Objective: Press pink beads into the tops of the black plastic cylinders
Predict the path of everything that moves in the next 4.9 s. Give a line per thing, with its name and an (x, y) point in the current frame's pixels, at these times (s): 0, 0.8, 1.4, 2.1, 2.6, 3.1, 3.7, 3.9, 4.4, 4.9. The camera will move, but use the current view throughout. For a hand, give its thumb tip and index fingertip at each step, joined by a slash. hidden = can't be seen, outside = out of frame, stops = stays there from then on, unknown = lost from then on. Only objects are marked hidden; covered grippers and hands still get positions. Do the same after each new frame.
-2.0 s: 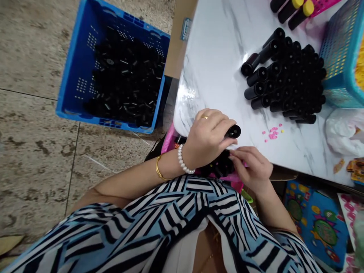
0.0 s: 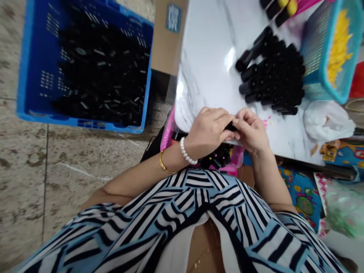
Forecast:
black plastic cylinder: (243, 61) (243, 61) (239, 72) hidden hidden hidden hidden hidden hidden hidden
black plastic cylinder: (248, 87) (248, 87) (248, 87) (246, 91) (244, 94) (239, 116) (239, 117) (238, 117) (244, 125) (243, 129)
black plastic cylinder: (250, 73) (250, 73) (250, 73) hidden hidden hidden hidden (229, 116) hidden hidden
left hand: (235, 128)/(234, 122) (248, 80)/(261, 62) (230, 73)/(252, 67) (253, 119)/(262, 85) (249, 98)/(257, 91) (236, 129)/(238, 125) (238, 126)/(239, 119) (237, 125)/(240, 119) (242, 123)/(250, 112) (242, 122)/(241, 121)
right hand: (234, 120)/(241, 122) (264, 143)/(263, 145) (261, 142)/(259, 144) (259, 142)/(258, 144) (276, 139)/(275, 141) (270, 127)/(267, 126) (269, 133)/(269, 132) (271, 135)/(272, 135) (247, 124)/(249, 123) (244, 123)/(250, 122)

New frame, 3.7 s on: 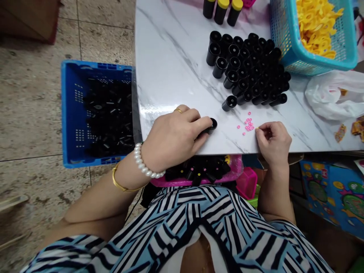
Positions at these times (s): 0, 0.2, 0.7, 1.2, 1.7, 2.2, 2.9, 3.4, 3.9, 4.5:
black plastic cylinder: (211, 125) (211, 126) (218, 132) (220, 136) (218, 139) hidden hidden hidden hidden hidden
black plastic cylinder: hidden (195, 129) hidden hidden hidden hidden (197, 133) (202, 134) (210, 135) (213, 130)
left hand: (207, 136)/(208, 128) (206, 136)/(209, 128) (209, 133)/(214, 118) (209, 132)/(211, 129) (211, 135)/(211, 128) (207, 164)/(215, 146) (215, 153)/(202, 143) (199, 140)/(207, 125) (208, 138)/(206, 130) (209, 130)/(203, 128)
right hand: (259, 130)/(260, 129) (261, 132)/(263, 132) (216, 132)/(218, 130) (215, 131)/(223, 127) (210, 128)/(219, 126) (233, 157)/(235, 149) (254, 130)/(256, 127) (254, 128)/(255, 128) (238, 134)/(237, 134) (212, 130)/(211, 128)

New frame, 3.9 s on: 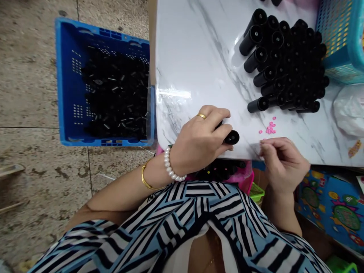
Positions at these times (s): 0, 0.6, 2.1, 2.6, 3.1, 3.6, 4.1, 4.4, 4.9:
black plastic cylinder: hidden hidden hidden hidden hidden (239, 140) (236, 132) stops
small pink bead: hidden hidden hidden hidden hidden hidden (251, 138) (249, 137) (244, 136)
left hand: (230, 142)/(229, 132) (234, 133)/(226, 130) (231, 126)/(224, 130) (232, 137)/(230, 127) (221, 178)/(227, 169) (234, 144)/(247, 133) (239, 140)/(238, 125) (241, 138)/(235, 129) (238, 138)/(233, 133)
right hand: (264, 142)/(262, 142) (237, 134)/(237, 132) (228, 122)/(239, 124) (228, 130)/(236, 126) (257, 184)/(256, 180) (274, 131)/(274, 129) (253, 139)/(253, 139) (240, 133)/(242, 135) (239, 129)/(243, 130)

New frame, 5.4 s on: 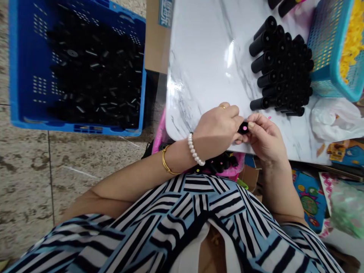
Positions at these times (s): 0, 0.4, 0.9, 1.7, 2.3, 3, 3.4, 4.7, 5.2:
black plastic cylinder: (259, 104) (259, 104) (259, 104) (251, 113) (245, 120) (241, 129) (243, 129) hidden hidden
left hand: (241, 130)/(237, 128) (242, 129)/(235, 130) (226, 163)/(228, 159) (265, 118)/(280, 100) (247, 126)/(248, 121) (243, 133)/(238, 123) (240, 131)/(235, 127) (242, 136)/(242, 125) (244, 132)/(242, 125)
right hand: (248, 123)/(249, 124) (242, 124)/(248, 123) (231, 161)/(235, 160) (267, 132)/(267, 127) (269, 136)/(269, 133) (248, 132)/(251, 134) (243, 127)/(250, 129) (257, 144)/(260, 134) (259, 133)/(260, 132)

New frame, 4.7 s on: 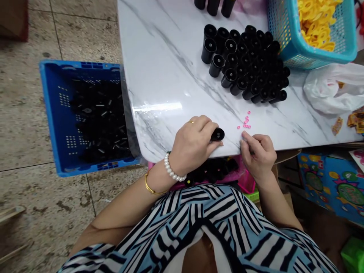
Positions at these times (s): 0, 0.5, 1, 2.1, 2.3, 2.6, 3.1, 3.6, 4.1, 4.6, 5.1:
black plastic cylinder: (217, 65) (217, 65) (217, 65) (210, 61) (207, 59) (202, 56) (193, 52) (207, 95) (220, 138) (212, 131) (211, 132)
left hand: (220, 141)/(217, 131) (219, 137)/(215, 131) (221, 186)/(224, 164) (215, 69)/(212, 41) (214, 64)/(224, 14) (220, 56)/(224, 32) (198, 61)/(198, 52) (211, 79)/(206, 76) (223, 140)/(218, 129) (213, 133)/(208, 127) (210, 131)/(205, 132)
right hand: (244, 144)/(243, 133) (241, 133)/(242, 131) (281, 123)/(281, 124) (269, 116)/(270, 118) (267, 116)/(267, 118) (265, 117)/(266, 118) (263, 117)/(263, 119) (264, 116)/(265, 118) (226, 134)/(227, 134) (215, 129)/(219, 130) (208, 126)/(217, 126)

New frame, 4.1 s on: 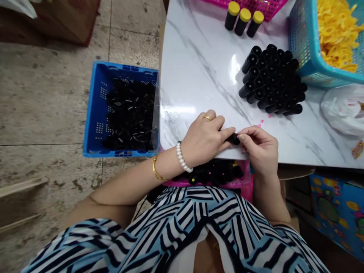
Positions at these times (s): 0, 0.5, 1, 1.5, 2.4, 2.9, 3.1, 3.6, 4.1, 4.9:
black plastic cylinder: (233, 139) (226, 131) (225, 131) (227, 131) hidden hidden hidden hidden hidden hidden
black plastic cylinder: hidden hidden hidden hidden (252, 128) (239, 133) (220, 132) (223, 134) (225, 132) (229, 133)
left hand: (235, 141)/(231, 131) (227, 133)/(223, 127) (225, 131)/(219, 132) (225, 131)/(219, 133) (226, 138)/(218, 133) (229, 140)/(225, 125) (226, 138)/(228, 124) (226, 139)/(224, 127) (227, 139)/(221, 129) (225, 137)/(220, 134)
right hand: (239, 135)/(241, 136) (230, 129)/(234, 131) (223, 126)/(232, 127) (223, 128)/(232, 125) (242, 126)/(251, 120) (242, 131)/(245, 125) (229, 138)/(234, 129) (235, 158)/(243, 140) (234, 135)/(233, 135) (225, 128)/(231, 130)

